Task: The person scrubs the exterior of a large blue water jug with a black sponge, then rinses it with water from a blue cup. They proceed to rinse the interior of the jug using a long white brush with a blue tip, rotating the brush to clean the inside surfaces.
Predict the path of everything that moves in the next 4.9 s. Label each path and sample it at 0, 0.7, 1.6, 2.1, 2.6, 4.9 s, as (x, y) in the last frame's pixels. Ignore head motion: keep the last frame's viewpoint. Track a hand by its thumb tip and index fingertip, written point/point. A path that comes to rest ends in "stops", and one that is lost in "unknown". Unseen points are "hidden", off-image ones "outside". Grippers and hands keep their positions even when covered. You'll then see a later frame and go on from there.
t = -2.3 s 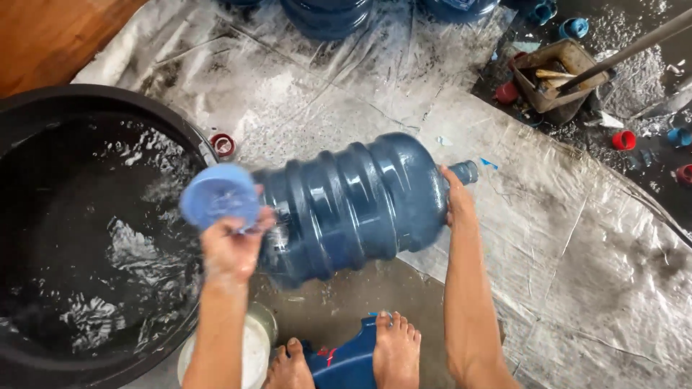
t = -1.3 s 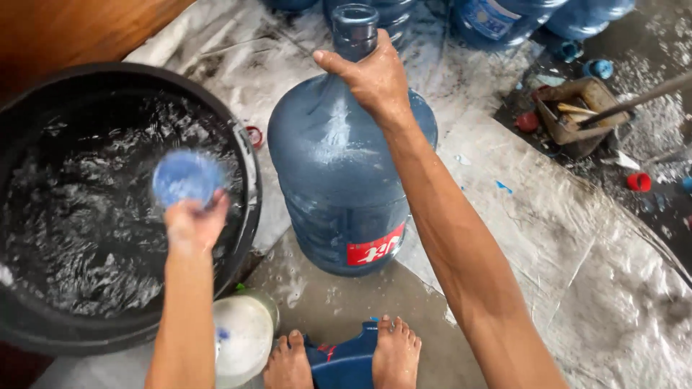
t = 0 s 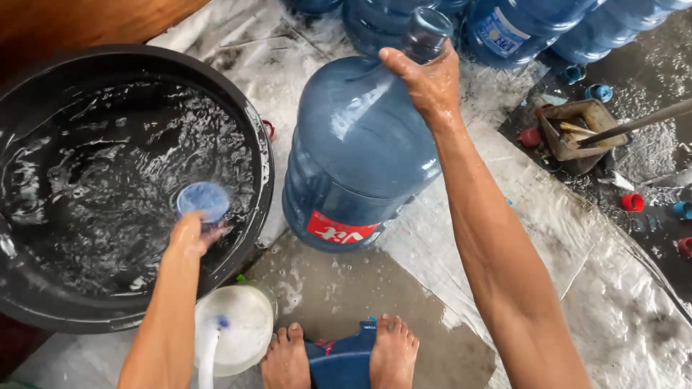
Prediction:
large blue water jug with red label: (362, 149) (343, 162) (409, 140) (348, 149) (360, 165) (446, 197)
small light blue plastic cup: (203, 203) (299, 30) (201, 212) (249, 31) (374, 33) (105, 217)
left hand: (203, 216)/(177, 214) (295, 54)/(235, 7) (206, 220)/(178, 214) (271, 63)/(267, 50) (356, 27)/(369, 28) (357, 223)/(315, 126)
right hand: (384, 49)/(401, 37) (292, 111)/(308, 74) (457, 35)/(482, 23) (312, 87)/(321, 64) (327, 76)/(337, 73) unknown

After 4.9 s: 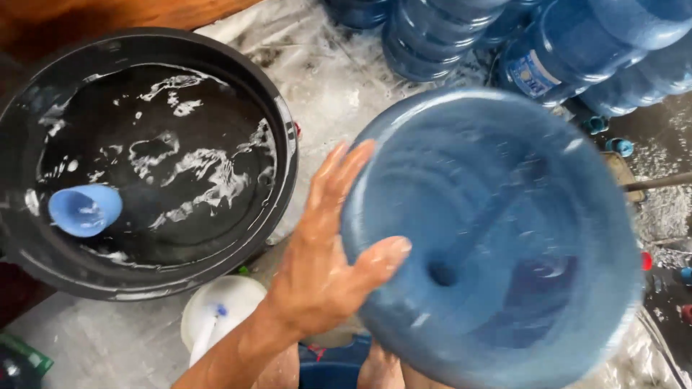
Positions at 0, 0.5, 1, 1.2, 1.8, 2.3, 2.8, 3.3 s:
large blue water jug with red label: (492, 238) (446, 235) (359, 206) (366, 211) (383, 210) (402, 237) (407, 240) (426, 220)
left hand: (400, 248)/(372, 150) (416, 255)/(394, 175) (221, 214)/(234, 176) (238, 223)/(256, 192) (247, 229)/(276, 220) (263, 236)/(295, 235) (277, 247)/(314, 254) (290, 257)/(311, 274)

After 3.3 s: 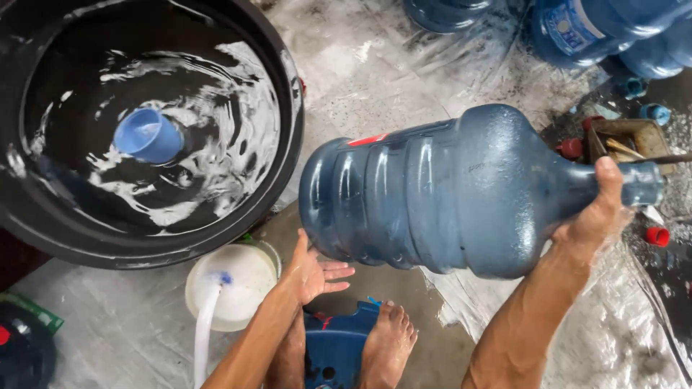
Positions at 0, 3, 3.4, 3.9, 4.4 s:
large blue water jug with red label: (449, 194) (407, 150) (405, 152) (406, 152) (418, 149)
small light blue plastic cup: (148, 136) (242, 280) (249, 282) (249, 281) (238, 286)
left hand: (299, 228)/(321, 246) (252, 293)/(229, 266) (263, 297)/(243, 270) (252, 295)/(239, 270) (211, 288)/(219, 281)
right hand: (603, 163)/(611, 165) (446, 114)/(461, 91) (443, 113)/(459, 91) (449, 114)/(465, 92) (459, 121)/(484, 94)

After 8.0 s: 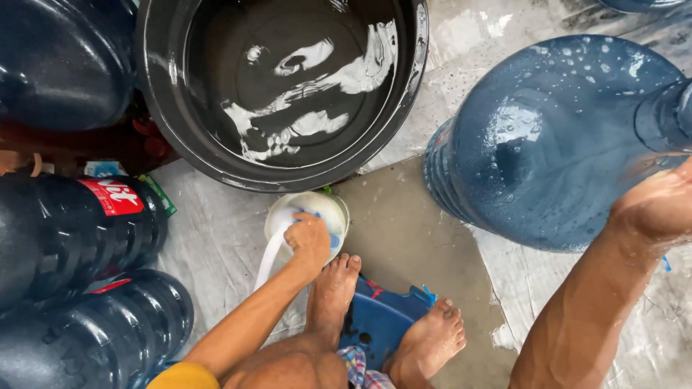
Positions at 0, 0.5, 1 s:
left hand: (312, 229)/(297, 216) (312, 233)/(300, 206) (293, 251)/(297, 214)

